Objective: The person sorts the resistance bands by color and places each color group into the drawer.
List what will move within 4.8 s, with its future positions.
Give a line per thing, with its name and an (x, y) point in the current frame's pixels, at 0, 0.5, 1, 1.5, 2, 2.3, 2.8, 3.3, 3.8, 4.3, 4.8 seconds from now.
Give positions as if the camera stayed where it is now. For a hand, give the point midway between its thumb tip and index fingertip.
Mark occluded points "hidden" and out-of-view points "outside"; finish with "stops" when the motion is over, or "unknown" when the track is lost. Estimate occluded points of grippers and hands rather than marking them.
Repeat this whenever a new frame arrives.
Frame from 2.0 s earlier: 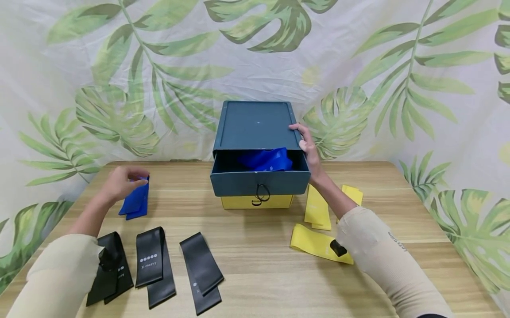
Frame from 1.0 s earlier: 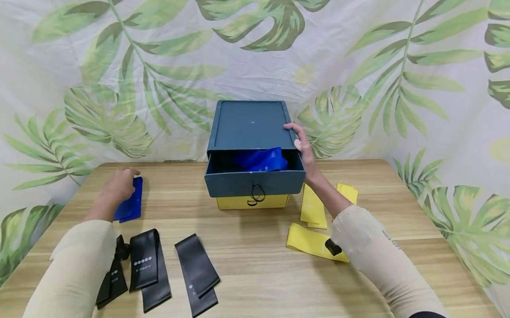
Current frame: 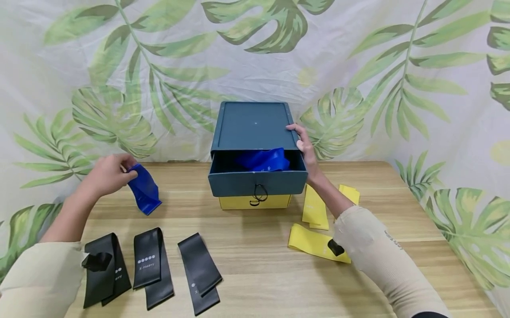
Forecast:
blue resistance band: (144, 189) (157, 178) (164, 165) (164, 149) (187, 137) (218, 131) (269, 124) (289, 126) (270, 152) (251, 157) (247, 159)
left hand: (130, 169) (141, 158) (148, 146) (146, 126) (169, 111) (201, 97) (253, 90) (273, 98) (247, 133) (229, 140) (238, 145)

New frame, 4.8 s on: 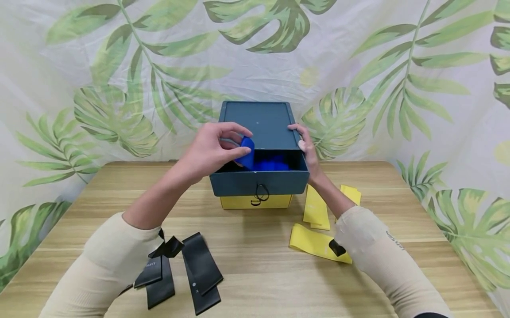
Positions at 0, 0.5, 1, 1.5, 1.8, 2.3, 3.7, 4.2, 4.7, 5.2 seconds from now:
blue resistance band: (249, 159) (237, 161) (242, 167) (242, 167) (242, 167) hidden hidden hidden hidden hidden
teal drawer with loop handle: (260, 177) (260, 177) (260, 177) (259, 176) (259, 175) (258, 162) stops
teal drawer with loop handle: hidden hidden hidden hidden hidden (267, 184) (259, 184) (258, 197) (258, 209) (258, 210)
left hand: (240, 145) (229, 150) (222, 159) (255, 203) (253, 200) (250, 178) (248, 197) (250, 224) (249, 238) (214, 237)

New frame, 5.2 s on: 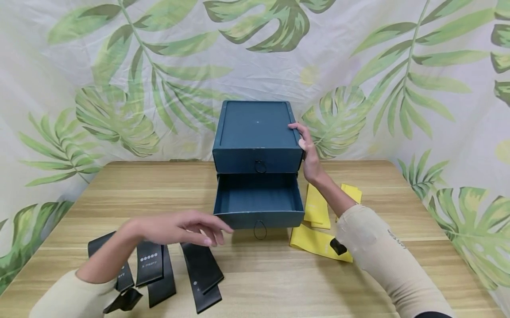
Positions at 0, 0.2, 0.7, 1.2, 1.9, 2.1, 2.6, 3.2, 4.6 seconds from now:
black resistance band: (202, 271) (202, 271) (202, 270) (201, 270) (199, 236) (201, 234) (201, 224) (201, 196) (264, 170)
left hand: (215, 235) (198, 228) (192, 231) (188, 237) (189, 205) (190, 206) (185, 199) (184, 174) (246, 147)

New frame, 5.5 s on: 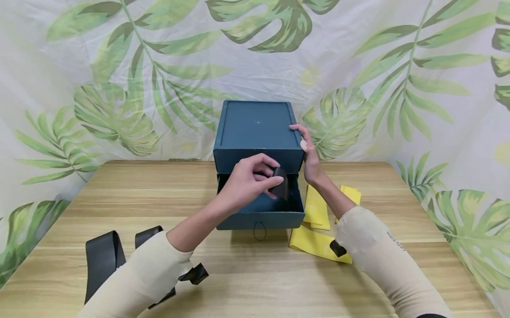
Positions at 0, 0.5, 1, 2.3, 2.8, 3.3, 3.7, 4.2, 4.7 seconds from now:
black resistance band: (279, 186) (267, 196) (260, 203) stops
black resistance band: (148, 236) (148, 236) (148, 236) (148, 236) (148, 236) (153, 267) stops
left hand: (272, 174) (250, 185) (239, 192) (177, 195) (154, 217) (152, 228) (155, 232) stops

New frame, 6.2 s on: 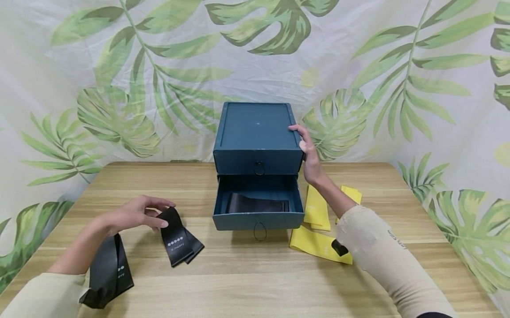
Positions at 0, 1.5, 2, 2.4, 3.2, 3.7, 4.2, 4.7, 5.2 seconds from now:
black resistance band: (177, 238) (182, 231) (182, 213) (188, 206) (208, 183) (243, 174) (271, 177) (279, 184) (275, 193)
left hand: (164, 212) (166, 208) (174, 198) (174, 184) (192, 157) (227, 150) (257, 154) (275, 165) (267, 181)

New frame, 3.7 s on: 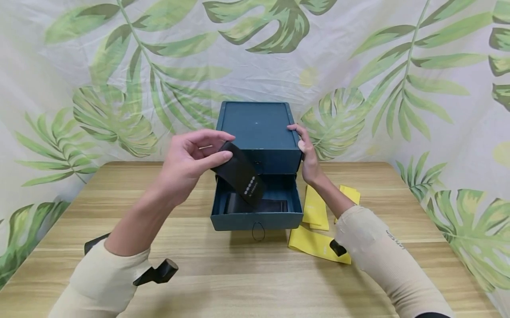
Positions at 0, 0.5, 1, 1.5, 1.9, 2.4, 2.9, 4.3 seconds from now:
black resistance band: (241, 174) (269, 177) (278, 184) (273, 193) (261, 199) (252, 201) stops
left hand: (225, 149) (255, 153) (274, 165) (266, 181) (242, 190) (226, 187) (164, 188) unknown

